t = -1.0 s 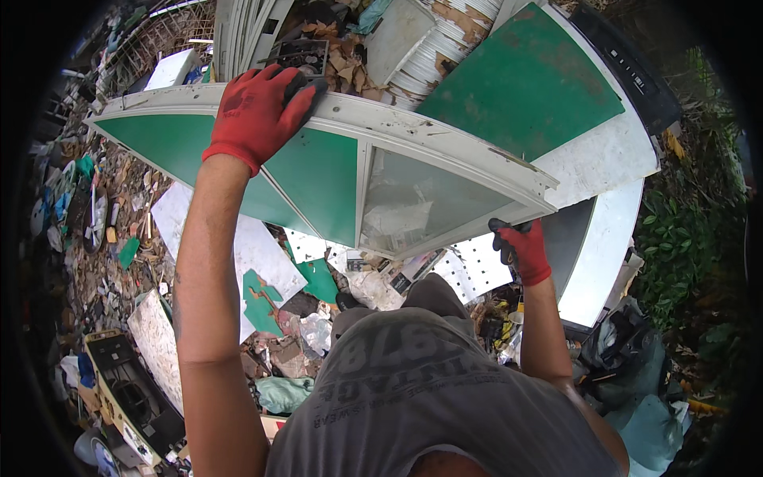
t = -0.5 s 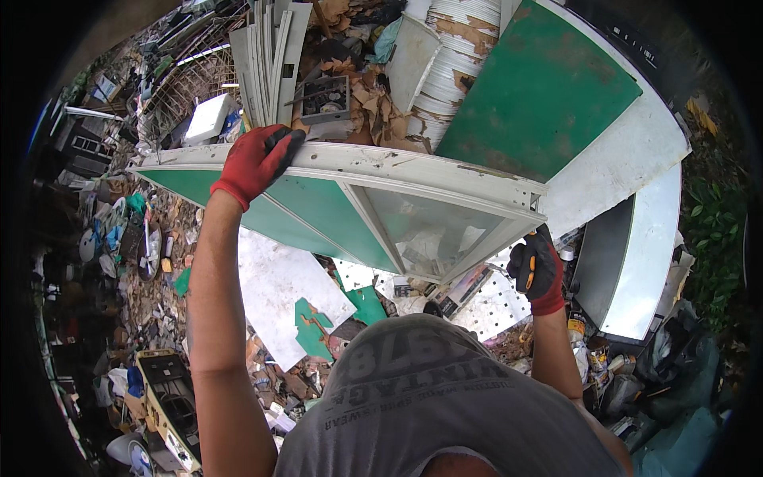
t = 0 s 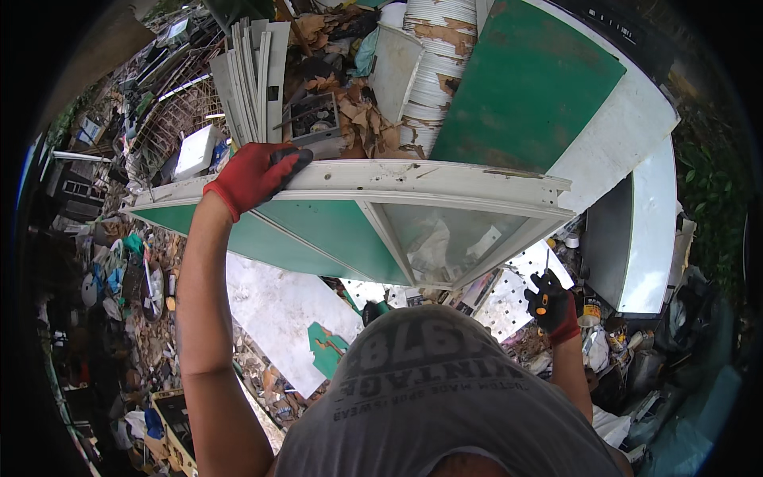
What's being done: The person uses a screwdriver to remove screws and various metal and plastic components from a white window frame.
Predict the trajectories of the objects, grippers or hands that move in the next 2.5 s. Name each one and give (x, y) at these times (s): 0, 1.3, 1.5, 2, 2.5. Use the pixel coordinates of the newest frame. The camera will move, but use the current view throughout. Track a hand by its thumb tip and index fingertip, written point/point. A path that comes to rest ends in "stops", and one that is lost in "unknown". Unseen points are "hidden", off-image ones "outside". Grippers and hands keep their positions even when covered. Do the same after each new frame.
white window frame with green panels and glass: (358, 221) (381, 231) (409, 245) (420, 242) (394, 239)
black and orange screwdriver: (545, 286) (549, 233) (539, 195) (525, 188) (537, 204)
left hand: (296, 159)/(292, 152) (305, 215)/(298, 160) (357, 208)/(344, 155) (348, 197)/(343, 153) (354, 211)/(347, 161)
right hand: (547, 286)/(545, 269) (523, 241)/(535, 192) (510, 238)/(520, 187) (499, 239)/(513, 192) (506, 247)/(518, 198)

